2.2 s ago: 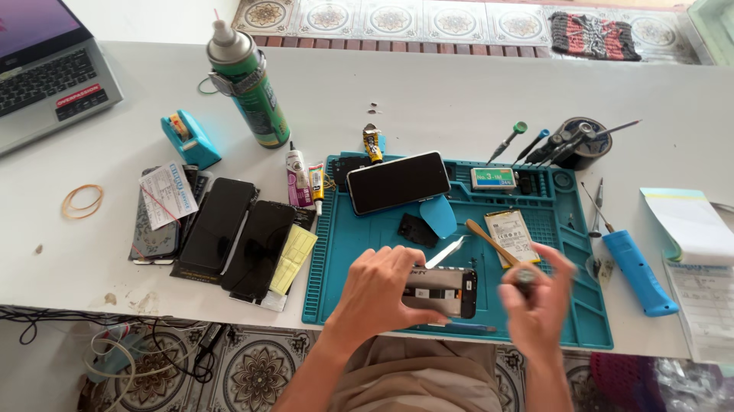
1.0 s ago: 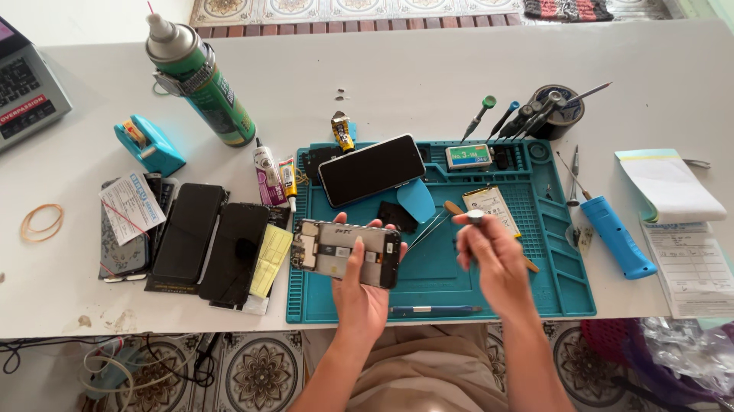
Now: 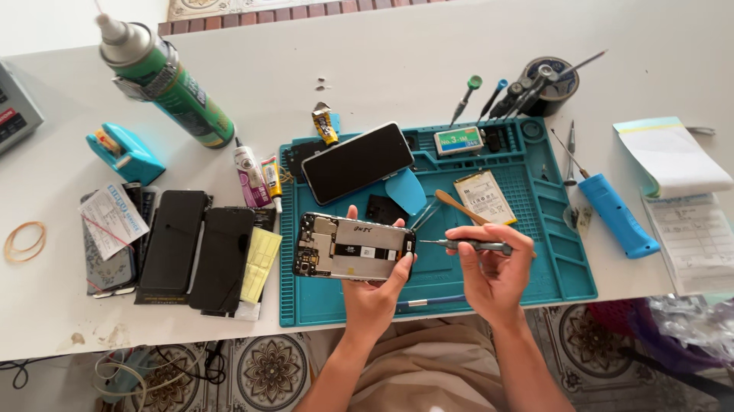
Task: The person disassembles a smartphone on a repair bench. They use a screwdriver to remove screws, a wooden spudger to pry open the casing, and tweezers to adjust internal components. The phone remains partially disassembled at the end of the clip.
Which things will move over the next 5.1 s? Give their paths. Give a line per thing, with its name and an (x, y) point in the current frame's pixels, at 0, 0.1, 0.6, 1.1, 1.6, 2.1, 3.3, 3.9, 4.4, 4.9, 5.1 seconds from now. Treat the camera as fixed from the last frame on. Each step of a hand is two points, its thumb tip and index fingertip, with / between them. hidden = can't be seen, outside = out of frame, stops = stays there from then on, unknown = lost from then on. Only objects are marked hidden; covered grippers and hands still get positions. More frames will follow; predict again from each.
opened smartphone with exposed internals: (354, 248) (358, 251) (372, 254) (384, 252) (385, 252) (388, 253) (381, 255) (379, 260) (382, 260) (386, 258) (387, 255)
small black phone speaker cover: (409, 252) (414, 254) (424, 255) (428, 275) (428, 276) (428, 272) (428, 272) (427, 277) (430, 278) stops
left hand: (407, 258)/(351, 209) (410, 261)/(357, 211) (423, 261)/(378, 215) (424, 252)/(409, 229) (420, 255)/(407, 231) (415, 252)/(407, 231) (410, 252)/(401, 228) (410, 256)/(400, 231) (415, 258)/(404, 232) (420, 255)/(408, 230) (421, 254)/(409, 229)
right hand: (462, 245)/(490, 226) (463, 249)/(490, 232) (466, 245)/(488, 227) (465, 246)/(479, 244) (463, 252)/(475, 245) (463, 245)/(470, 234) (475, 252)/(480, 234) (472, 259)/(480, 235) (478, 260)/(485, 234) (483, 256)/(488, 229) (481, 253)/(488, 224)

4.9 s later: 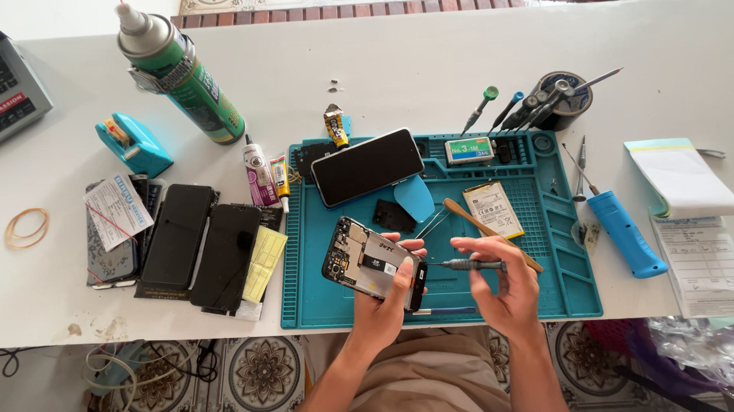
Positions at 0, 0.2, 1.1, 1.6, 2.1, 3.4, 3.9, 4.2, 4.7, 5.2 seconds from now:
gray precision screwdriver: (468, 264) (469, 263) (471, 264) (475, 265) (484, 265) (471, 263) (468, 265) (472, 262) (472, 259) (497, 251)
left hand: (407, 263)/(397, 237) (409, 262)/(398, 236) (408, 265)/(399, 238) (402, 266)/(390, 236) (410, 267)/(397, 236) (412, 275)/(401, 244) (410, 273)/(397, 241) (416, 274)/(403, 241) (415, 277)/(394, 238) (404, 271)/(372, 228)
right hand: (471, 269)/(477, 242) (469, 265)/(478, 237) (470, 271)/(481, 237) (464, 266)/(490, 238) (475, 268)/(500, 242) (470, 263)/(480, 244) (462, 270)/(483, 236) (463, 257)/(482, 233) (465, 257)/(485, 232) (492, 250)/(528, 224)

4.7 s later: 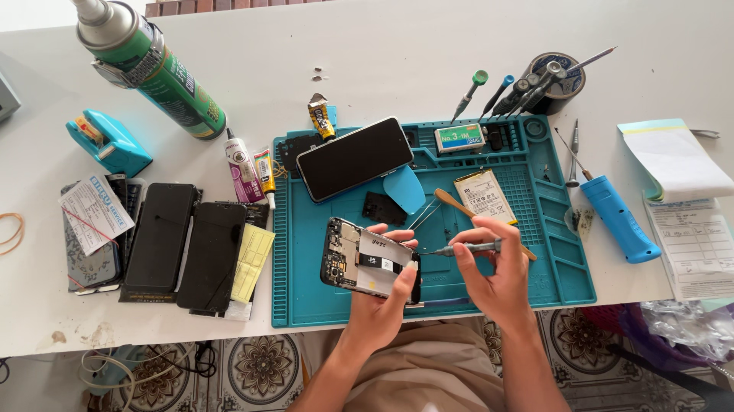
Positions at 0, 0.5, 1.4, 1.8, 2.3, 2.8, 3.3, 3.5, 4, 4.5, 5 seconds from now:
opened smartphone with exposed internals: (369, 261) (364, 260) (159, 216) (173, 214) (140, 212) (160, 211) (166, 209) (144, 203) (103, 191) (126, 187) (348, 170)
gray precision screwdriver: (466, 248) (490, 240) (268, 199) (285, 194) (274, 195) (266, 195) (269, 186) (263, 185) (241, 181) (246, 176) (416, 163)
small black phone speaker cover: (416, 279) (418, 271) (204, 246) (211, 245) (191, 239) (196, 242) (201, 238) (189, 227) (162, 214) (172, 218) (383, 198)
left hand: (408, 269)/(386, 229) (396, 264)/(363, 220) (199, 235)/(192, 193) (210, 234)/(211, 209) (164, 225)/(166, 180) (196, 242)/(193, 195) (206, 236)/(197, 192) (180, 224)/(164, 173) (98, 190)/(134, 160) (151, 197)/(157, 160) (379, 181)/(364, 149)
right hand: (458, 247)/(478, 220) (485, 239)/(521, 212) (261, 196)/(277, 177) (280, 188)/(313, 168) (266, 185)/(294, 173) (253, 185)/(281, 178) (260, 176)/(292, 168) (255, 176)/(284, 166) (232, 177)/(251, 161) (239, 174)/(254, 155) (411, 164)/(424, 140)

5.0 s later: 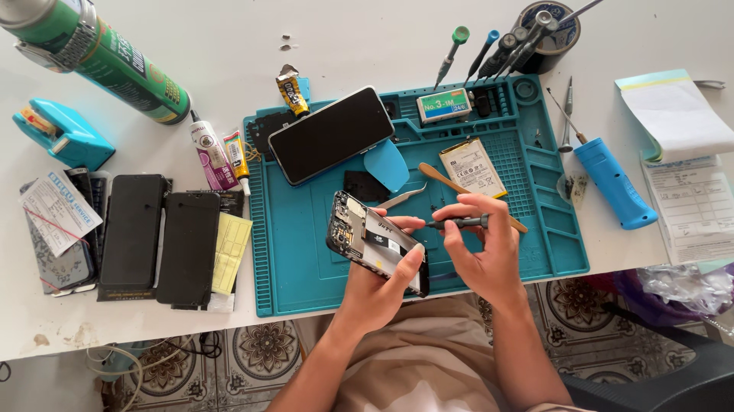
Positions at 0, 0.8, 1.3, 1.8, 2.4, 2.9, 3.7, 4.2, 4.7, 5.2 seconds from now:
opened smartphone with exposed internals: (376, 243) (361, 385) (359, 377) (316, 387) (358, 325) (429, 374) (422, 355) (425, 353) (429, 357) (429, 357)
gray precision screwdriver: (456, 223) (517, 358) (533, 350) (518, 358) (552, 352) (537, 360) (537, 330) (591, 308) (663, 326) (569, 361)
blue pen-shaped pry tool: outside outside outside (517, 390) (550, 358) (513, 356) (515, 334) (571, 310) (577, 275) (577, 275)
small black phone speaker cover: (423, 274) (433, 366) (433, 370) (393, 369) (425, 306) (503, 373) (487, 355) (488, 350) (491, 356) (491, 356)
left hand: (416, 254)/(391, 213) outside/(350, 347) outside/(339, 327) outside/(280, 330) (378, 351)/(383, 342) outside/(412, 341) (435, 405)/(379, 343) (448, 405)/(376, 329) outside (480, 407)/(472, 405)
right hand: (450, 222)/(464, 195) (490, 354)/(489, 332) (499, 359)/(508, 316) (508, 359)/(512, 354) (546, 336)/(546, 324) (503, 349)/(502, 346) (516, 330)/(515, 317) (565, 304)/(562, 289) (632, 309)/(660, 293) (550, 354)/(596, 360)

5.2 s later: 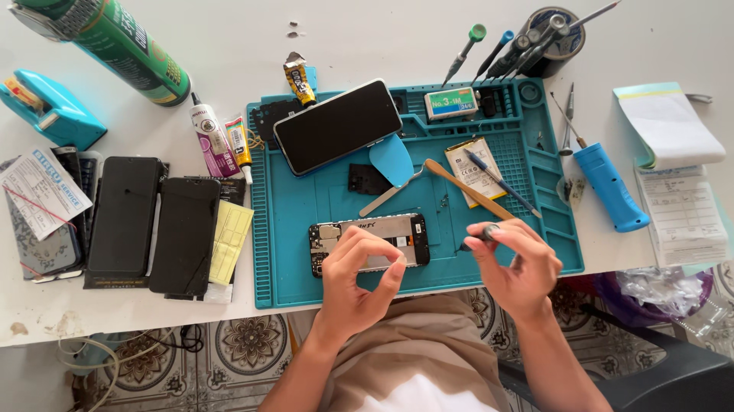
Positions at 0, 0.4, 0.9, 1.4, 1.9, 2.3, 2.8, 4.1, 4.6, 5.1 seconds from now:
gray precision screwdriver: (481, 237) (467, 232) (439, 211) (435, 210) (422, 221) (282, 248) (184, 251) (436, 158) (459, 149) (457, 148)
left hand: (401, 261)/(395, 259) (400, 258)/(394, 258) (387, 266)/(384, 267) (429, 247)/(409, 185) (409, 268)/(387, 205) (264, 276)/(251, 228) (149, 276)/(153, 262) (408, 215)/(395, 167) (409, 189)/(402, 154) (423, 203)/(405, 161)
right hand: (469, 237)/(499, 229) (449, 243)/(492, 226) (428, 224)/(456, 200) (422, 217)/(452, 205) (416, 230)/(436, 212) (276, 261)/(291, 240) (198, 249)/(194, 246) (452, 159)/(472, 155) (478, 149)/(498, 147) (475, 148)/(497, 145)

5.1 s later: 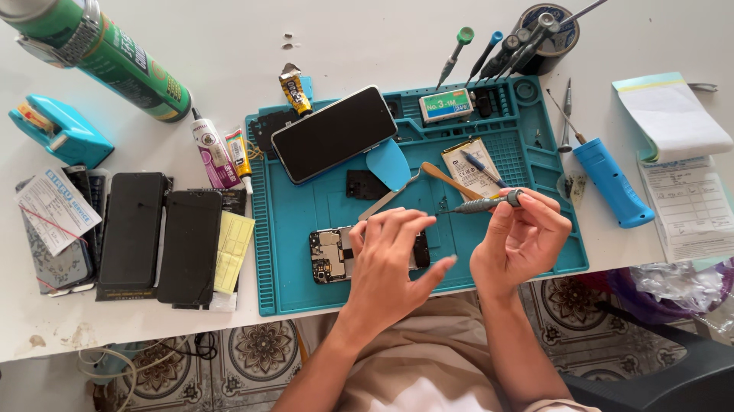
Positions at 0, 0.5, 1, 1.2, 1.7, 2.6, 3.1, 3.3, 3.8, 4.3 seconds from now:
gray precision screwdriver: (482, 204) (451, 239) (460, 229) (461, 230) (469, 232) hidden hidden (493, 400) hidden hidden
small black phone speaker cover: (421, 247) (421, 247) (421, 247) (421, 247) (398, 270) stops
left hand: (452, 264)/(428, 220) (459, 292)/(432, 226) (438, 266)/(407, 215) (437, 266)/(411, 220) (440, 269)/(420, 234) (415, 261)/(405, 255) stops
right hand: (502, 202)/(526, 200) (462, 228)/(482, 218) (479, 216)/(499, 209) (479, 217)/(499, 212) (487, 219)/(507, 216) outside/(505, 392) (402, 395)/(467, 391) outside outside/(469, 394) outside

